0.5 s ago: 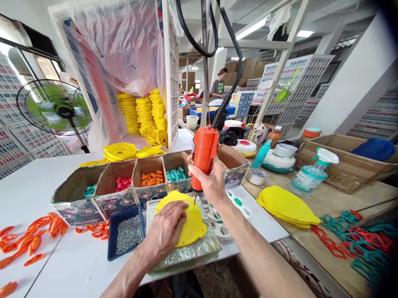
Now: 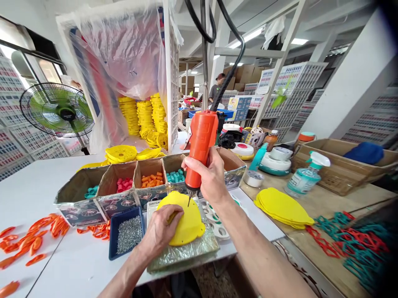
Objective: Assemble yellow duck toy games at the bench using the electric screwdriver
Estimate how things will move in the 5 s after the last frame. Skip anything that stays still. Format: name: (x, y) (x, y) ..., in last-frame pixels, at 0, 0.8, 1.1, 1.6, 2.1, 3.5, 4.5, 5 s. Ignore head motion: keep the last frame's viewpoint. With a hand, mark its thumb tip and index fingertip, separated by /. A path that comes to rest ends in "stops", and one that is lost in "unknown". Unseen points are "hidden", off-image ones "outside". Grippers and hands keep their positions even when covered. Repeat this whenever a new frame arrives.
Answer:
orange electric screwdriver: (200, 150) (191, 156) (189, 160) (189, 161) (208, 157) (215, 180) (171, 181) (181, 171)
yellow duck toy game: (181, 218) (181, 218) (181, 218) (181, 218) (180, 218) (180, 218) (176, 228) (180, 223)
left hand: (180, 214)/(184, 214) (183, 216)/(183, 216) (184, 215)/(184, 217) (188, 224)/(184, 209) (199, 217)/(205, 221) (201, 219)/(208, 223) (159, 212)/(168, 210) (172, 243)/(179, 232)
right hand: (185, 160)/(191, 143) (177, 166)/(182, 150) (175, 169)/(180, 153) (175, 169)/(180, 154) (192, 170)/(195, 152) (201, 196)/(200, 180) (156, 197)/(160, 175) (165, 186)/(170, 164)

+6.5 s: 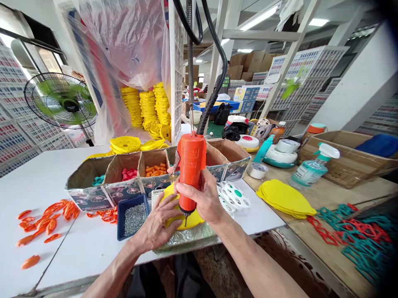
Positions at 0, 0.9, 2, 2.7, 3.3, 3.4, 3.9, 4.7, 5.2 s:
orange electric screwdriver: (190, 171) (181, 166) (194, 158) (193, 158) (199, 158) (200, 160) (201, 162) (202, 159) (200, 158)
left hand: (181, 221)/(187, 222) (182, 224)/(188, 213) (185, 217)/(185, 224) (187, 214)/(183, 223) (190, 220)/(193, 213) (187, 220)/(193, 209) (182, 224)/(194, 212) (188, 225)/(193, 213) (189, 220)/(191, 224)
right hand: (176, 186)/(178, 167) (168, 180)/(172, 160) (177, 171)/(181, 151) (177, 172)/(179, 148) (183, 174)/(186, 151) (184, 176)/(188, 153) (186, 177)/(190, 158) (187, 172)/(191, 154) (185, 171)/(190, 154)

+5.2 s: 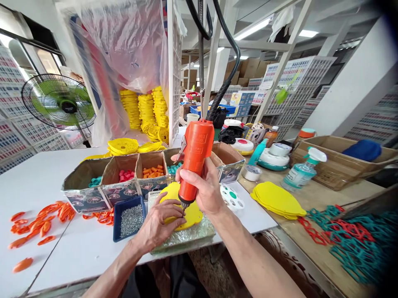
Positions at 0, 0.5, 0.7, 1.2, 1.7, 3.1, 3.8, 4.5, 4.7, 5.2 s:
orange electric screwdriver: (195, 160) (194, 161) (193, 162) (189, 169) (187, 175) (187, 161) (191, 159) (167, 157) (169, 160) (169, 163)
yellow duck toy game: (180, 207) (180, 207) (180, 208) (178, 208) (178, 208) (175, 215) stops
left hand: (185, 220)/(186, 224) (186, 222)/(185, 227) (187, 222)/(187, 225) (175, 229)/(186, 224) (176, 233)/(186, 229) (138, 222)/(140, 226) (137, 216)/(139, 220) (160, 227)/(161, 233) (161, 226)/(163, 231) (163, 230)/(164, 236)
right hand: (180, 172)/(185, 156) (179, 174)/(184, 154) (179, 175)/(184, 156) (175, 182)/(180, 164) (173, 191)/(177, 174) (174, 170)/(178, 153) (176, 169)/(180, 151) (148, 168)/(157, 151) (151, 171)/(158, 152) (152, 174)/(159, 154)

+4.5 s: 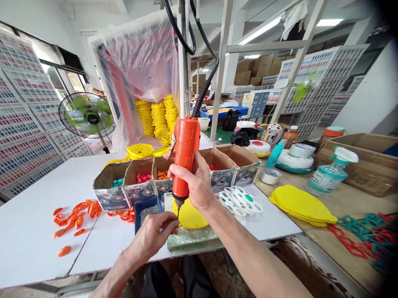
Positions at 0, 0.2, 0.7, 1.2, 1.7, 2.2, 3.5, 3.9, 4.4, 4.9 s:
orange electric screwdriver: (185, 157) (187, 160) (187, 163) (189, 165) (190, 166) (192, 165) (178, 151) (175, 158) (172, 158) (189, 155)
left hand: (179, 222)/(179, 228) (179, 221)/(181, 227) (181, 225)/(182, 231) (183, 225)/(184, 231) (183, 226)/(184, 231) (184, 226)/(185, 231) (183, 222)/(186, 224) (185, 222)/(188, 224) (184, 220)/(187, 222) (181, 217)/(181, 213)
right hand: (170, 167)/(176, 153) (172, 169)/(177, 153) (173, 172)/(178, 155) (175, 174)/(179, 157) (176, 175)/(180, 157) (178, 174)/(181, 157) (166, 158)/(173, 149) (164, 164)/(169, 153) (163, 165)/(168, 153) (176, 164)/(180, 150)

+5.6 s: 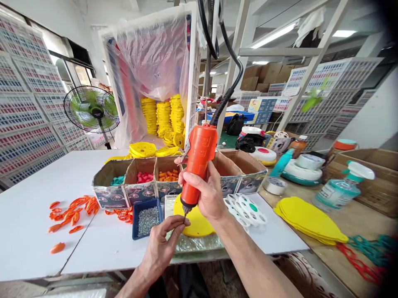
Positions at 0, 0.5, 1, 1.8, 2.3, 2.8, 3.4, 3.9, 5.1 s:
orange electric screwdriver: (198, 164) (193, 165) (180, 175) (180, 180) (223, 151) (223, 140) (217, 137) (218, 141) (199, 132)
yellow duck toy game: (195, 217) (195, 217) (194, 216) (195, 216) (195, 213) (195, 213) (196, 213) (194, 212) (139, 260)
left hand: (184, 226)/(187, 223) (184, 230)/(178, 204) (191, 236)/(188, 216) (191, 236)/(188, 215) (164, 222)/(166, 215) (164, 232)/(167, 227) (199, 245)/(194, 208) (191, 191)/(187, 190) (128, 241)/(124, 237)
right hand: (184, 174)/(188, 157) (179, 175)/(185, 158) (167, 187)/(172, 171) (166, 194)/(170, 179) (208, 158)/(212, 143) (212, 156)/(214, 143) (205, 155)/(207, 144) (208, 158)/(209, 148) (189, 146)/(194, 138)

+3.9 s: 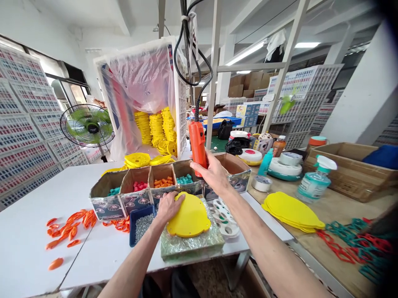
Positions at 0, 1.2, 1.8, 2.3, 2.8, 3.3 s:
orange electric screwdriver: (198, 148) (184, 142) (168, 135) stops
yellow duck toy game: (188, 215) (135, 257) outside outside outside (70, 270)
left hand: (183, 195)/(181, 195) (125, 241)/(121, 239) outside outside outside (43, 271)/(42, 262)
right hand: (191, 163)/(193, 154) (177, 154)/(181, 147) (156, 170)/(158, 161) outside/(85, 280) outside (76, 289)/(79, 258)

